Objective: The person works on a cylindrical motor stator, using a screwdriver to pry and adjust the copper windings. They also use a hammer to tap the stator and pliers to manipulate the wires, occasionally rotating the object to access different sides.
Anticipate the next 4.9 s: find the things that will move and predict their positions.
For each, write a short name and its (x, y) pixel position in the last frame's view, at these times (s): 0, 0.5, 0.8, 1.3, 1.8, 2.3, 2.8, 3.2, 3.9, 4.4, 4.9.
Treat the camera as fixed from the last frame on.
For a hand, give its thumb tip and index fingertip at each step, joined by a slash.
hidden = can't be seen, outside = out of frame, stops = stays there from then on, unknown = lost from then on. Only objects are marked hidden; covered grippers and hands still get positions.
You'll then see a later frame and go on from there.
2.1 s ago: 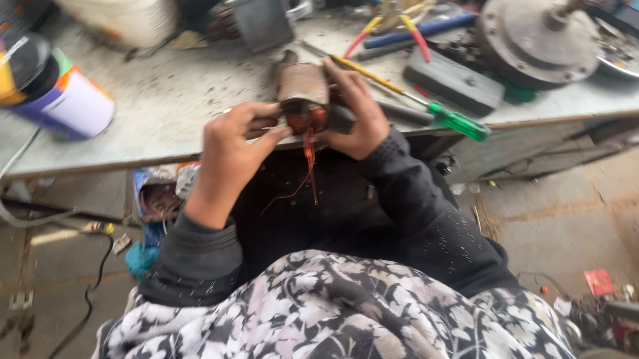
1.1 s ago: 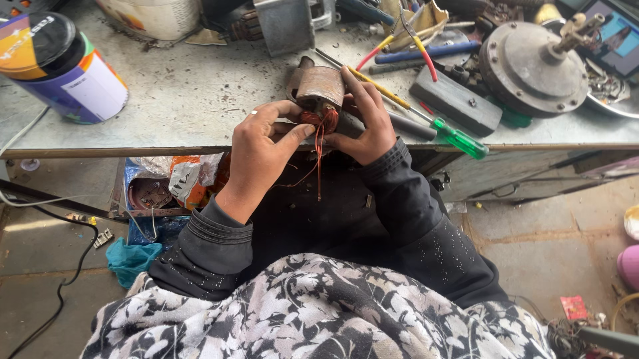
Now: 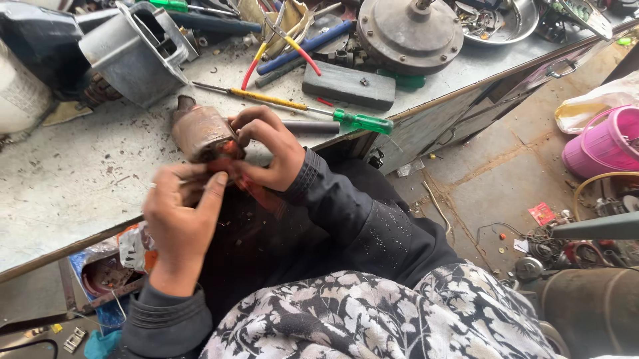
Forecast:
motor stator with copper windings: (207, 138) (206, 141) (208, 136) (199, 140) (215, 130) (217, 130) (214, 136) (213, 133) (206, 137) (216, 147) (213, 144)
left hand: (221, 174)/(202, 169) (227, 169)/(173, 115) (221, 165)/(177, 121) (213, 162)/(164, 138) (218, 151)/(183, 122) (229, 156)/(189, 133) (224, 155)/(184, 109) (198, 152)/(165, 117) (191, 162)/(175, 115) (240, 175)/(220, 143) (242, 185)/(233, 183)
right hand: (237, 165)/(242, 144) (240, 157)/(236, 130) (237, 162)/(242, 141) (267, 153)/(254, 130) (239, 180)/(245, 164) (235, 169)/(259, 142) (236, 173)/(243, 153) (240, 179)/(234, 154) (267, 174)/(278, 105) (259, 170)/(250, 138) (257, 168)/(246, 140)

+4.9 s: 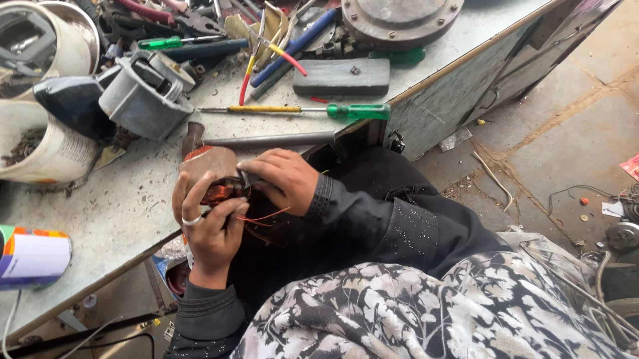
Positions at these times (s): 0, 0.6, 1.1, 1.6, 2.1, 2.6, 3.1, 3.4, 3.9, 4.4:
left hand: (247, 206)/(239, 205) (239, 239)/(244, 225) (221, 203)/(204, 180) (225, 199)/(215, 191) (198, 182)/(184, 154) (216, 185)/(193, 164) (251, 196)/(197, 154) (251, 195)/(197, 157) (247, 196)/(193, 160) (238, 194)/(189, 158)
right hand: (258, 188)/(240, 165) (266, 179)/(249, 162) (264, 188)/(246, 179) (264, 189)/(240, 186) (231, 221)/(215, 189) (262, 186)/(239, 186) (252, 200)/(225, 172) (246, 198)/(235, 173) (245, 192)/(232, 175) (251, 180)/(238, 153)

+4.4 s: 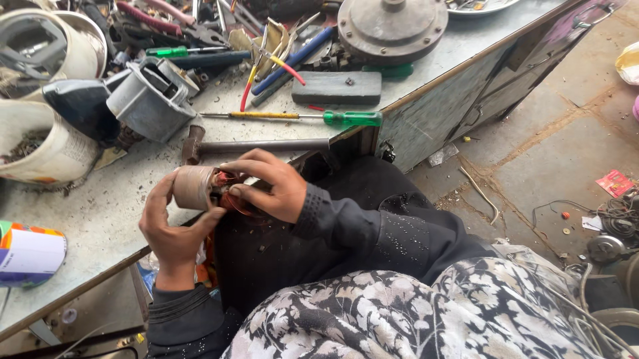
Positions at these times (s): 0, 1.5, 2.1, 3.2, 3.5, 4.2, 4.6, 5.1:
motor stator with copper windings: (205, 188) (185, 188) (183, 196) (182, 190) (192, 196) (183, 193) (176, 197) (182, 193)
left hand: (227, 206)/(179, 170) (185, 221)/(158, 169) (229, 220)/(146, 180) (219, 197)/(170, 170) (178, 169)/(190, 173) (132, 165)/(159, 167) (170, 226)/(80, 191) (160, 202)/(154, 201)
right hand: (240, 192)/(228, 166) (220, 204)/(195, 165) (217, 201)/(206, 179) (215, 200)/(211, 198) (203, 211)/(190, 191) (191, 218)/(149, 165) (179, 205)/(170, 189) (189, 158)/(185, 155)

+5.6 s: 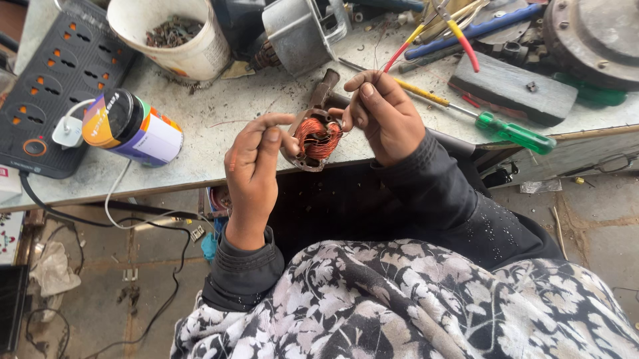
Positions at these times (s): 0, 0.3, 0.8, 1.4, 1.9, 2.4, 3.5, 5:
motor stator with copper windings: (316, 139) (320, 143) (300, 140) (298, 144) (299, 123) (286, 148) (292, 140) (286, 151)
left hand: (274, 128)/(289, 117) (288, 127)/(298, 115) (235, 128)/(244, 107) (289, 154)/(289, 127) (292, 152)/(283, 132) (269, 145)/(269, 142) (285, 155)/(283, 145) (314, 176)/(268, 111)
right hand: (369, 87)/(351, 87) (354, 110)/(340, 111) (320, 109)/(304, 112) (289, 108)/(277, 89) (280, 132)/(278, 93) (294, 169)/(280, 131) (304, 129)/(292, 130) (298, 112)/(284, 116)

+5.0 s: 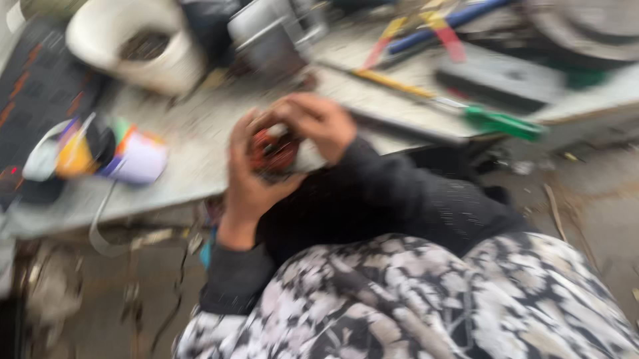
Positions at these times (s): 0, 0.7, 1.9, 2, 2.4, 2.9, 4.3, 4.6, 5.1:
motor stator with copper windings: (275, 151) (268, 145) (268, 141) (269, 141) (270, 142) (274, 144) (269, 138) (260, 131) (228, 123)
long screwdriver with green handle and yellow-sleeved shaft: (429, 96) (429, 96) (433, 135) (435, 159) (412, 166) (394, 178) (355, 162) (336, 159) (283, 167)
left hand: (307, 175)/(251, 110) (300, 171)/(259, 116) (305, 176)/(243, 105) (311, 172)/(251, 111) (307, 168)/(258, 115) (311, 159)/(259, 120) (302, 158)/(260, 115) (298, 137)/(236, 112) (239, 125)/(221, 108)
right hand: (283, 109)/(269, 113) (438, 152)/(432, 122) (480, 152)/(458, 134) (469, 168)/(444, 147) (458, 183)/(426, 158) (434, 199)/(416, 175) (412, 206)/(396, 174) (381, 220)/(371, 192) (336, 249)/(317, 240)

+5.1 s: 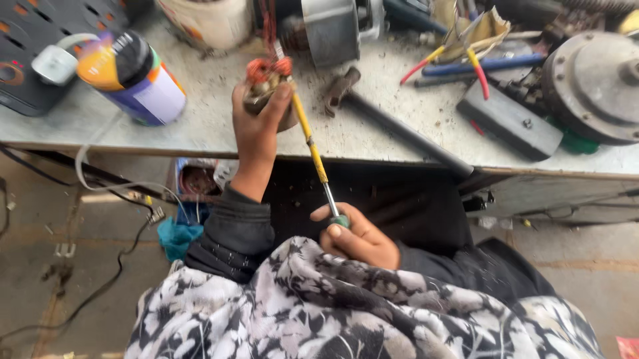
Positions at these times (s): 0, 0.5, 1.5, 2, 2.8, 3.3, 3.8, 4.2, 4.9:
motor stator with copper windings: (270, 92) (275, 112) (261, 84) (264, 100) (263, 123) (276, 111) (282, 79) (271, 96) (279, 101)
long screwdriver with green handle and yellow-sleeved shaft: (312, 145) (348, 145) (306, 122) (310, 141) (326, 159) (335, 141) (326, 138) (320, 149) (330, 162)
left hand: (284, 95)/(263, 79) (296, 118)/(275, 88) (282, 81)/(250, 57) (300, 124)/(231, 74) (274, 158)/(255, 101) (299, 140)/(242, 93) (317, 101)/(256, 57) (296, 123)/(252, 74) (290, 126)/(250, 75)
right hand: (339, 232)/(321, 221) (390, 201)/(388, 166) (329, 196)/(322, 186) (333, 216)/(330, 202) (381, 211)/(378, 186) (376, 197)/(380, 173) (346, 209)/(351, 190) (351, 220)/(355, 193) (352, 233)/(349, 217)

